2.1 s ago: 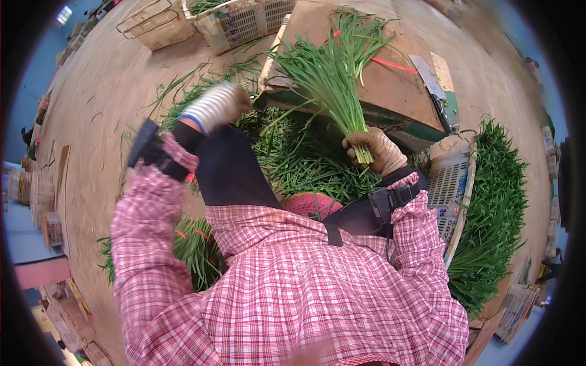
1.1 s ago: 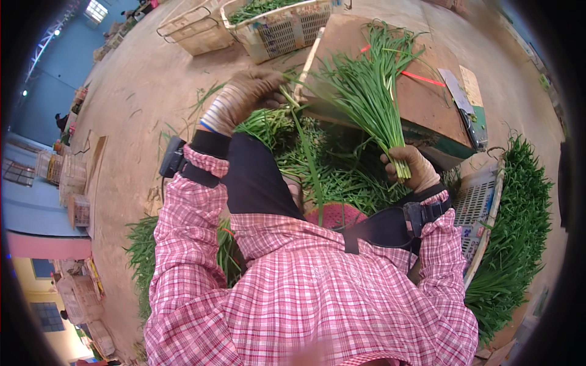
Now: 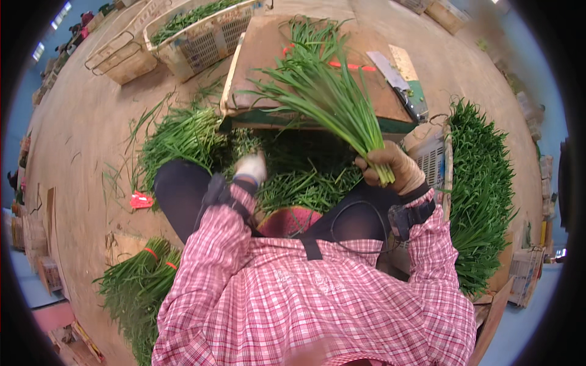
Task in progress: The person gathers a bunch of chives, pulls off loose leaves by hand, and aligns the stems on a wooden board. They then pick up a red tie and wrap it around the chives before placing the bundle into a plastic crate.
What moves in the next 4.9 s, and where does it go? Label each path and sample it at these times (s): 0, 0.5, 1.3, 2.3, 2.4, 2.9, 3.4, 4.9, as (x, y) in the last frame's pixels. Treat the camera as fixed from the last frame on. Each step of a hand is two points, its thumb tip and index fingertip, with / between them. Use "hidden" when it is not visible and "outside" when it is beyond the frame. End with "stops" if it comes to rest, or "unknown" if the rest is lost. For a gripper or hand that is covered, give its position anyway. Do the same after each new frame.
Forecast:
bunch of green chives: (331, 102) (286, 109) (493, 100) (328, 57) (329, 58) (328, 58) (331, 58) (332, 53)
left hand: (265, 167)/(259, 153) (297, 106)/(308, 96) (279, 6)/(272, 7) (327, 65)/(308, 56) (334, 67)/(309, 47) (343, 73)/(311, 46) (340, 72)/(311, 43) (353, 88)/(354, 65)
right hand: (372, 154)/(361, 152) (328, 183)/(326, 164) (492, 118)/(481, 103) (332, 83)/(342, 76) (335, 78)/(344, 75) (381, 71)/(381, 71) (447, 50)/(443, 44) (382, 68)/(377, 70)

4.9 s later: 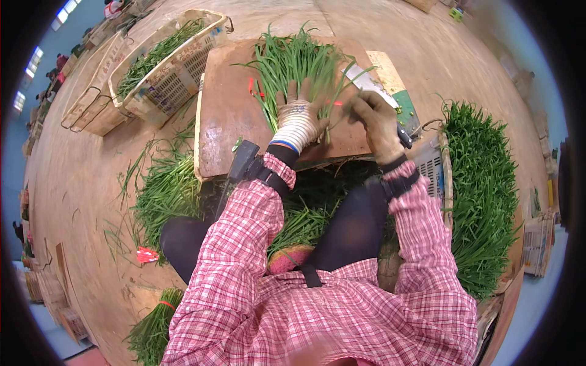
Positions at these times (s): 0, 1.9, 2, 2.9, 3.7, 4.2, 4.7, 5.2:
left hand: (326, 119)/(324, 91) (203, 114)/(205, 105) (183, 117)/(189, 109) (211, 234)/(209, 228) (184, 220)/(182, 215) (207, 206)/(194, 192) (157, 225)/(157, 218) (170, 230)/(166, 222)
right hand: (353, 99)/(347, 101) (318, 137)/(312, 132) (322, 150)/(316, 145) (217, 241)/(219, 237) (215, 216)/(216, 212) (206, 195)/(204, 190) (219, 212)/(219, 208) (222, 209)/(223, 208)

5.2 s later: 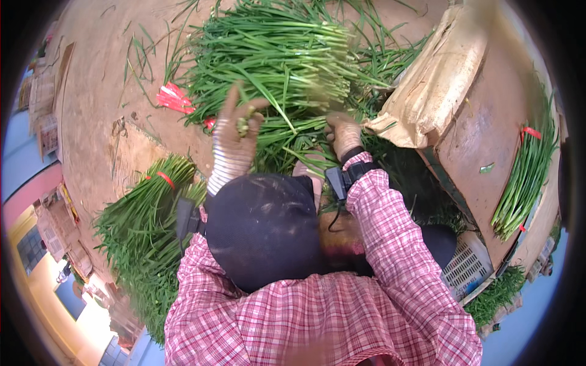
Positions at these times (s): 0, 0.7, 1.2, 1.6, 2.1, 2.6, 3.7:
bunch of green chives: hidden hidden hidden (287, 71) (268, 79) (265, 73) (90, 39)
left hand: (258, 111)/(261, 94) (262, 79)/(280, 62) (278, 104)/(293, 89) (304, 87)/(317, 51) (302, 94)/(308, 69) (290, 84)/(291, 63) unknown
right hand: (327, 116)/(327, 114) (321, 114)/(322, 108) (323, 120)/(323, 113) (316, 111)/(320, 101) (306, 100)/(312, 83) (300, 81)/(308, 68) (317, 82)/(331, 73)

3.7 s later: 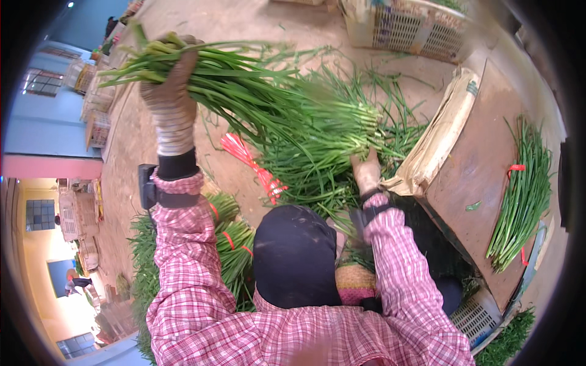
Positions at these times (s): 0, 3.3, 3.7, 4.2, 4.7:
bunch of green chives: (220, 81) (428, 278) (444, 283) (428, 282) (443, 284)
left hand: (192, 48)/(176, 36) (438, 278)/(448, 248) (451, 284)/(473, 253) (430, 288)/(446, 244) (452, 285)/(475, 256)
right hand: (352, 153)/(363, 146) (458, 303)/(461, 300) (463, 309)/(468, 304) (469, 296)/(467, 287) (476, 314)/(480, 306)

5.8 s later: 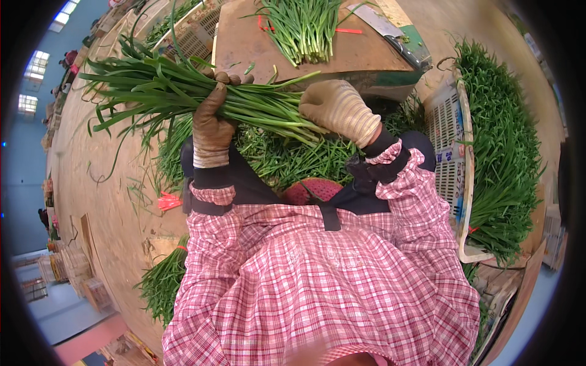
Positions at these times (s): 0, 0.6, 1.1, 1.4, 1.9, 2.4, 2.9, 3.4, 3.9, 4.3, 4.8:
bunch of green chives: (212, 96) (194, 105) (196, 109) (192, 121) (217, 91) (239, 87) (242, 88) (243, 79) (228, 82) (234, 90) (242, 94)
left hand: (220, 85)/(213, 69) (199, 88)/(204, 81) (228, 100)/(222, 92) (218, 107)/(208, 99) (221, 100)/(204, 81) (227, 86)/(219, 75) (219, 79)/(227, 75) (235, 95)/(219, 72) (215, 91)/(207, 76) (206, 80)/(214, 76) (229, 83)/(231, 73)
right hand: (302, 107)/(307, 102) (342, 90)/(344, 86) (316, 98)/(319, 93) (309, 113)/(323, 102) (336, 111)/(347, 95) (336, 92)/(342, 80) (309, 87)/(309, 81) (302, 98)/(299, 94) (310, 106)/(310, 96) (363, 119)/(364, 102) (327, 92)/(325, 81)

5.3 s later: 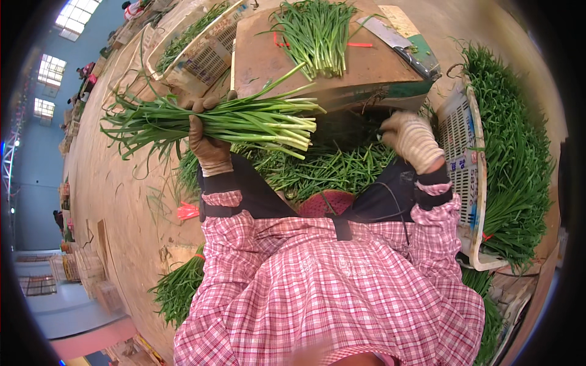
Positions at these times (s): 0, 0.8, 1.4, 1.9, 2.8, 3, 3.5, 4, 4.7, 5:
bunch of green chives: (215, 122) (242, 121) (249, 95) (281, 100) (274, 109) (278, 107) (273, 106) (268, 103) (273, 103) (274, 104)
left hand: (194, 116)/(188, 103) (226, 113)/(233, 97) (250, 75)/(257, 76) (252, 112)/(272, 113) (286, 121)/(306, 110) (285, 121)/(299, 110) (286, 125)/(305, 109) (284, 121)/(297, 114) (295, 128)/(307, 121) (305, 124)/(316, 119)
right hand: (386, 134)/(387, 130) (341, 121)/(338, 107) (280, 157)/(276, 134) (307, 126)/(293, 128) (311, 121)/(325, 129) (310, 124)/(319, 121) (382, 137)/(384, 130) (297, 132)/(296, 127) (292, 115)/(299, 107) (307, 109)/(308, 109)

